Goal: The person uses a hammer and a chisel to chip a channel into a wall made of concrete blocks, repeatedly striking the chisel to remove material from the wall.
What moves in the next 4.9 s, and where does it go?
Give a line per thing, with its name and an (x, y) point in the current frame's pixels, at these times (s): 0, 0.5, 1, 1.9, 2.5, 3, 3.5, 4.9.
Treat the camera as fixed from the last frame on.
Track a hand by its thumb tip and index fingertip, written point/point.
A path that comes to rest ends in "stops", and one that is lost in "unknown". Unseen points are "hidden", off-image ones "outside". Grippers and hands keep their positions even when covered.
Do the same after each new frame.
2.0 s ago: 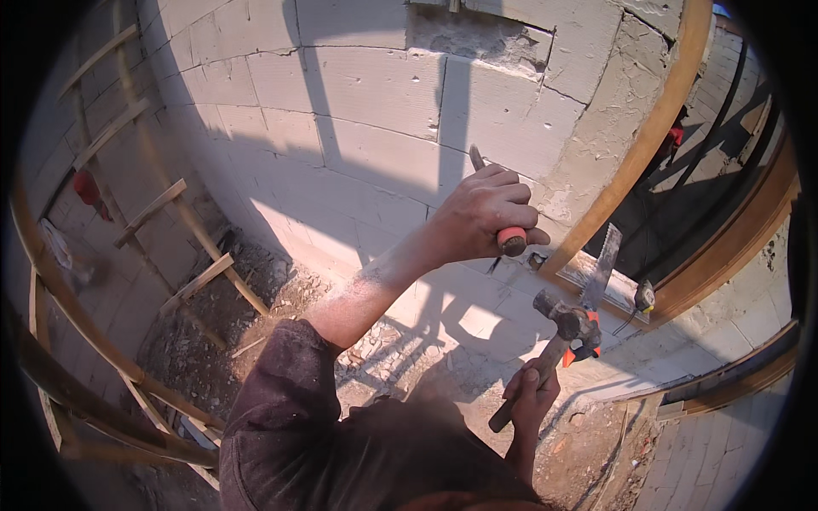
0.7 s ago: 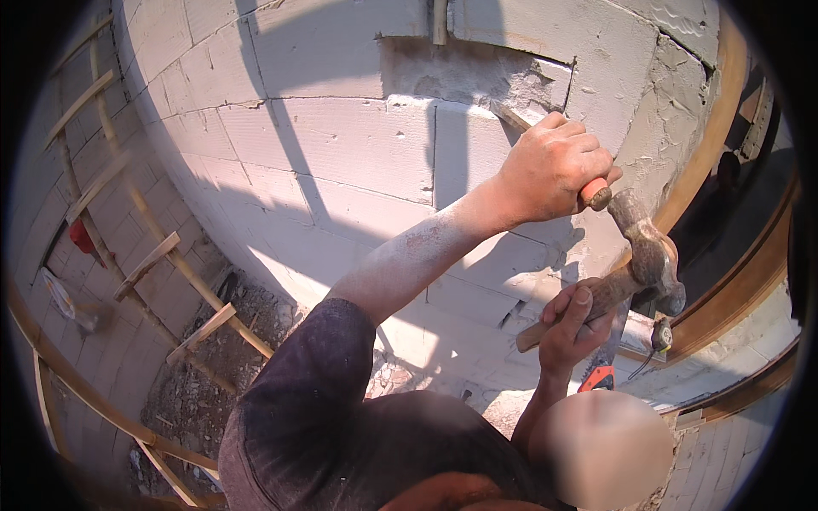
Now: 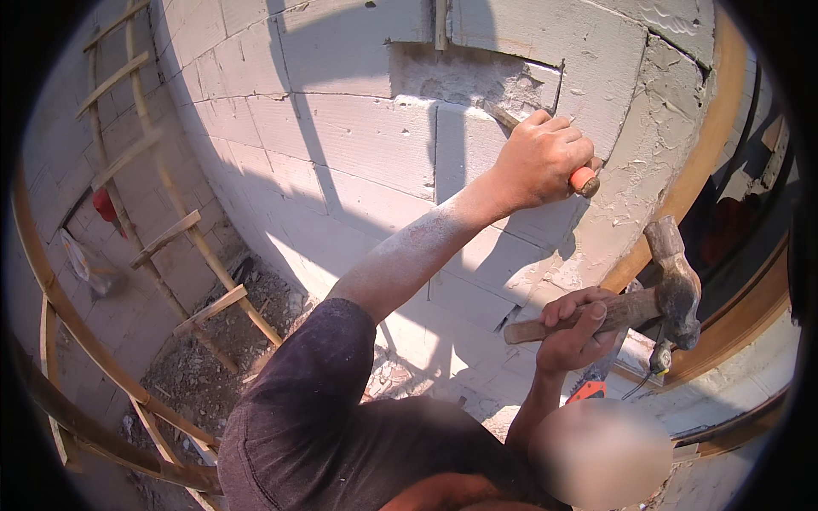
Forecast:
chisel with orange handle: (542, 146) (515, 122) (529, 135) (521, 127) (501, 116) (488, 113) (492, 111) (481, 105)
ball-peen hammer with wooden handle: (626, 309) (615, 290) (631, 322) (597, 231) (605, 251) (614, 274) (573, 222) (619, 250)
left hand: (590, 169)/(571, 162) (573, 147)/(559, 144) (577, 152)/(556, 156) (568, 140)/(559, 135) (543, 139)/(535, 134) (543, 125)/(532, 127) (537, 124)/(530, 123) (531, 112)/(517, 112)
right hand: (593, 286)/(579, 292) (590, 298)/(577, 294) (605, 302)/(594, 285) (575, 247)/(564, 257) (573, 246)/(558, 255) (592, 276)/(574, 274) (563, 244)/(553, 250) (595, 248)/(575, 257)

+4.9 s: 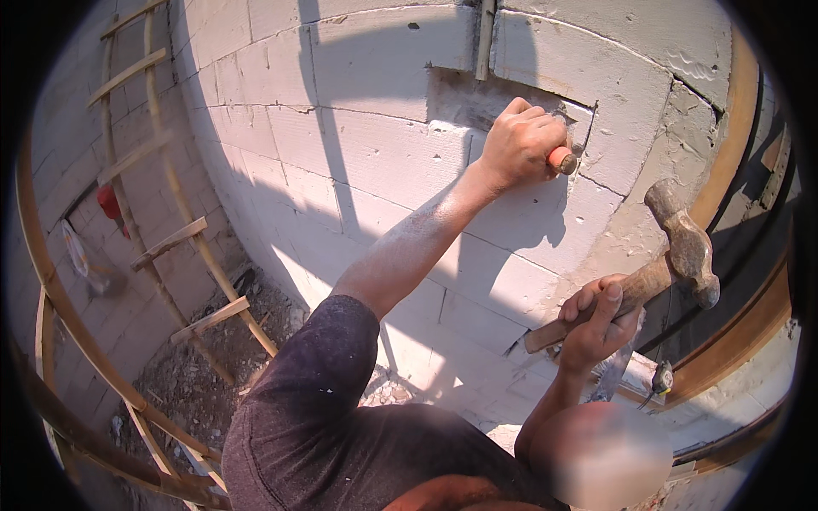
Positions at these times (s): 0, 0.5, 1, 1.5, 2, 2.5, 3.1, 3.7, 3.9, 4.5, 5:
chisel with orange handle: (520, 139) (521, 137) (520, 135) (516, 132) (513, 131) (512, 131) (519, 142) (516, 141) (502, 141) (512, 133) (498, 125)
ball-peen hammer with wooden handle: (642, 284) (612, 251) (621, 271) (615, 253) (608, 254) (605, 250) (634, 268) (617, 261) (600, 249) (625, 268) (565, 223)
left hand: (566, 149)/(554, 148) (554, 149)/(547, 146) (558, 147)/(545, 144) (557, 146)/(544, 141) (547, 148)/(541, 142) (548, 143)/(538, 140) (557, 152)/(545, 152) (544, 153)/(536, 147) (541, 153)/(530, 146) (552, 152)/(539, 151) (534, 149)/(524, 140)
right hand: (621, 282)/(601, 289) (576, 243)/(567, 256) (584, 253)/(571, 258) (575, 240)/(565, 253) (580, 246)/(566, 259) (571, 238)/(560, 250) (603, 266)/(592, 270) (579, 244)/(570, 258) (569, 244)/(558, 260) (593, 269)/(582, 275) (547, 241)/(539, 257)

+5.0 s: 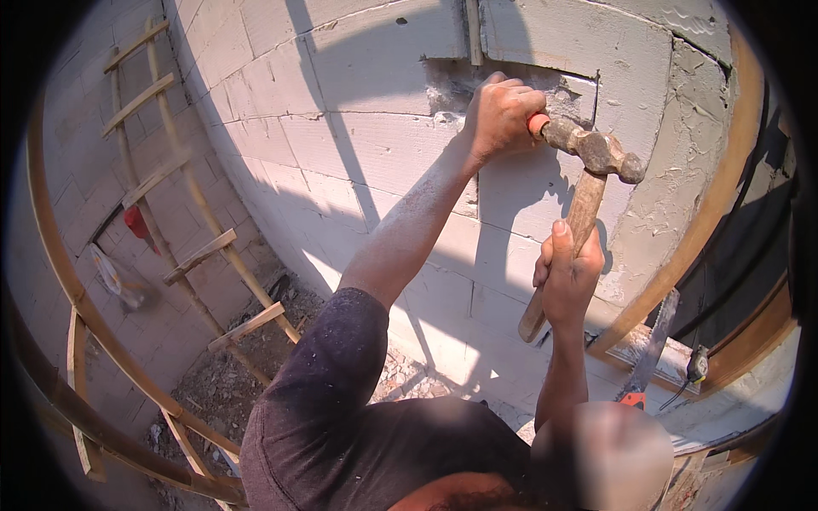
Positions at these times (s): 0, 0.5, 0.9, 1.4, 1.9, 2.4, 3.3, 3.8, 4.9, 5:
chisel with orange handle: (506, 111) (517, 118) (509, 101) (496, 96) (496, 98) (504, 106) (523, 143) (570, 127) (552, 135) (546, 132)
ball-peen hammer with wooden handle: (584, 208) (632, 270) (621, 282) (585, 207) (584, 204) (622, 272) (614, 296) (653, 327) (628, 266) (637, 261)
left hand: (547, 133)/(534, 124) (556, 133)/(543, 128) (545, 118)/(538, 114) (540, 111)/(529, 108) (543, 110)/(532, 110) (545, 115)/(532, 115) (564, 160)/(556, 155) (606, 142)/(601, 143) (591, 151)/(583, 149) (589, 152)/(580, 149)
right hand: (566, 228)/(559, 245) (592, 265)/(582, 270) (582, 277)/(575, 276) (563, 222)/(554, 237) (562, 220)/(556, 232) (586, 266)/(574, 272) (585, 294)/(574, 301) (633, 332)/(618, 335) (604, 270)/(593, 277) (607, 273)/(595, 281)

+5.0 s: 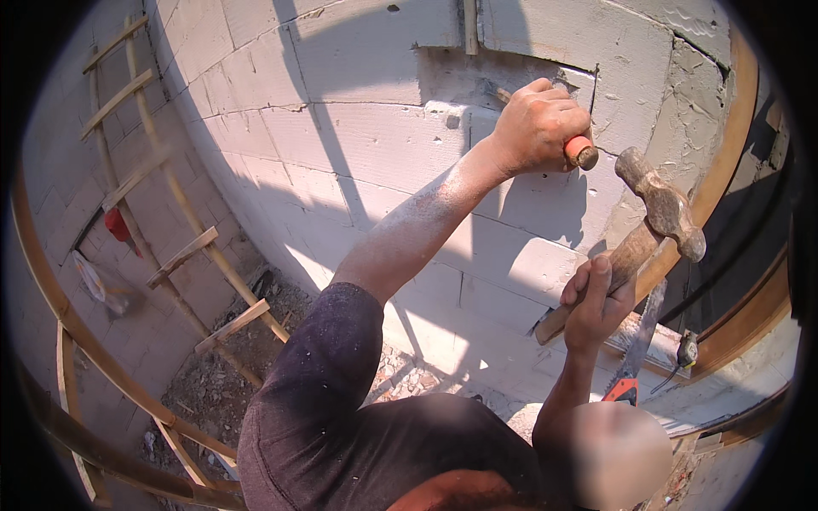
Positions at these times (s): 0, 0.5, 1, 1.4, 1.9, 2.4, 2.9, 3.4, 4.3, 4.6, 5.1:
chisel with orange handle: (539, 123) (532, 116) (558, 118) (570, 110) (561, 105) (551, 106) (553, 100) (534, 98) (548, 90) (540, 87) (445, 338)
ball-peen hammer with wooden handle: (633, 252) (618, 232) (657, 281) (658, 283) (656, 270) (665, 265) (647, 271) (631, 234) (615, 213) (614, 205) (573, 348)
left hand: (582, 143)/(574, 140) (572, 137)/(567, 133) (597, 131)/(586, 134) (602, 118)/(590, 118) (595, 118)/(587, 114) (588, 117)/(582, 117) (596, 112)/(585, 110) (576, 117)/(563, 110) (591, 106)/(579, 99) (582, 101)/(569, 96) (457, 345)/(446, 346)
right hand: (603, 263)/(591, 271) (595, 248)/(580, 265) (622, 281)/(611, 282) (615, 256)/(605, 262) (618, 240)/(605, 254) (634, 258)/(620, 268) (623, 256)/(604, 257) (609, 234)/(593, 245) (597, 213)/(579, 230) (602, 215)/(588, 232) (561, 360)/(558, 362)

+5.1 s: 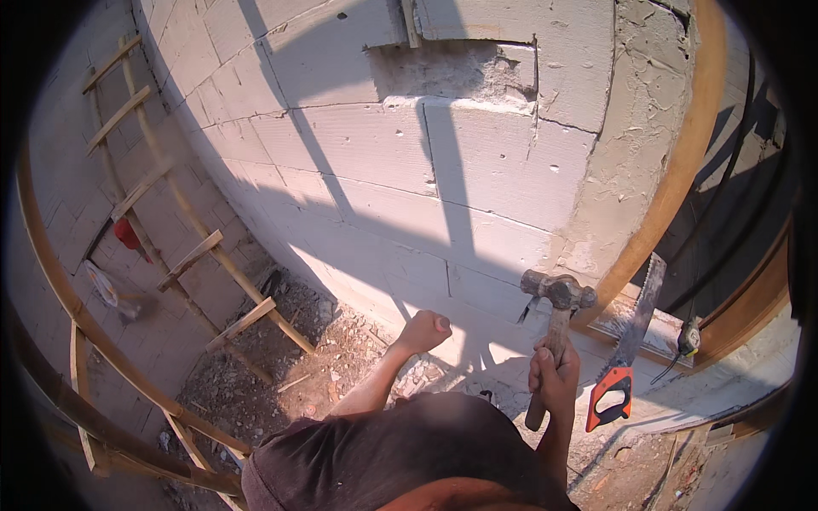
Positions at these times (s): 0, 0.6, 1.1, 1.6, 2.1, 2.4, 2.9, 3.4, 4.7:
chisel with orange handle: (433, 327) (355, 437) (384, 384) (420, 435) (379, 449) (392, 440) (438, 418) (394, 370) (495, 111)
ball-peen hammer with wooden handle: (555, 333) (511, 371) (491, 418) (536, 403) (513, 409) (495, 456) (510, 400) (498, 337) (616, 220)
left hand: (445, 333)/(435, 334) (364, 434)/(360, 438) (404, 374)/(388, 381) (436, 446)/(425, 448) (398, 450)/(387, 450) (419, 430)/(398, 435) (453, 421)/(441, 421) (413, 362)/(400, 366) (546, 112)/(532, 108)
right hand: (541, 346)/(540, 348) (498, 388)/(508, 391) (480, 433)/(484, 434) (517, 420)/(519, 414) (496, 425)/(498, 421) (482, 462)/(487, 467) (495, 412)/(502, 405) (484, 347)/(487, 352) (607, 222)/(577, 222)

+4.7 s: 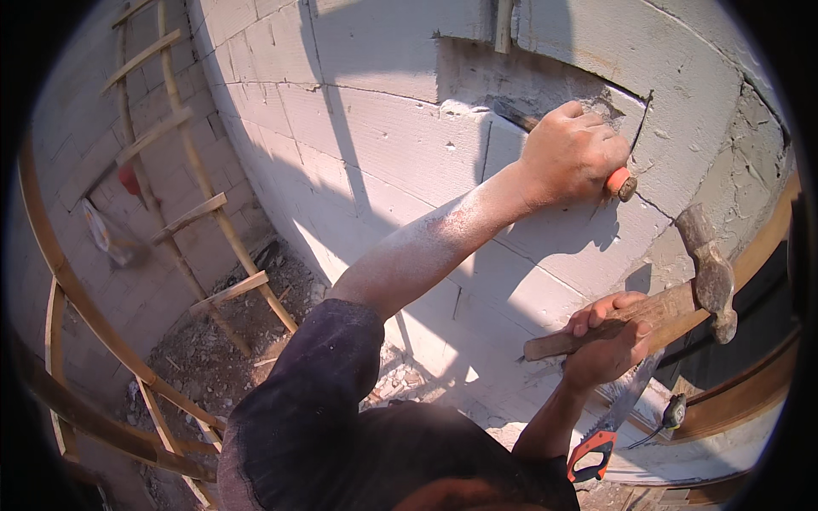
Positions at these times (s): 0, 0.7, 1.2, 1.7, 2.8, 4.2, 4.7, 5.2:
chisel with orange handle: (565, 149) (565, 144) (545, 133) (534, 121) (480, 152) (503, 104) (543, 108) (531, 96)
ball-peen hammer with wooden handle: (658, 308) (660, 320) (647, 283) (620, 238) (548, 373) (469, 404) (404, 238) (355, 171)
left hand: (619, 167)/(607, 159) (606, 166)/(596, 155) (596, 150)/(582, 143) (582, 143)/(573, 136) (517, 153)/(491, 155) (524, 101)/(523, 87) (557, 108)/(554, 83) (543, 87)/(557, 78)
right hand: (651, 310)/(618, 295) (644, 313)/(615, 296) (633, 284)/(598, 285) (613, 260)/(585, 268) (493, 352)/(518, 322) (443, 399)/(444, 394) (375, 252)/(403, 269) (352, 184)/(369, 199)

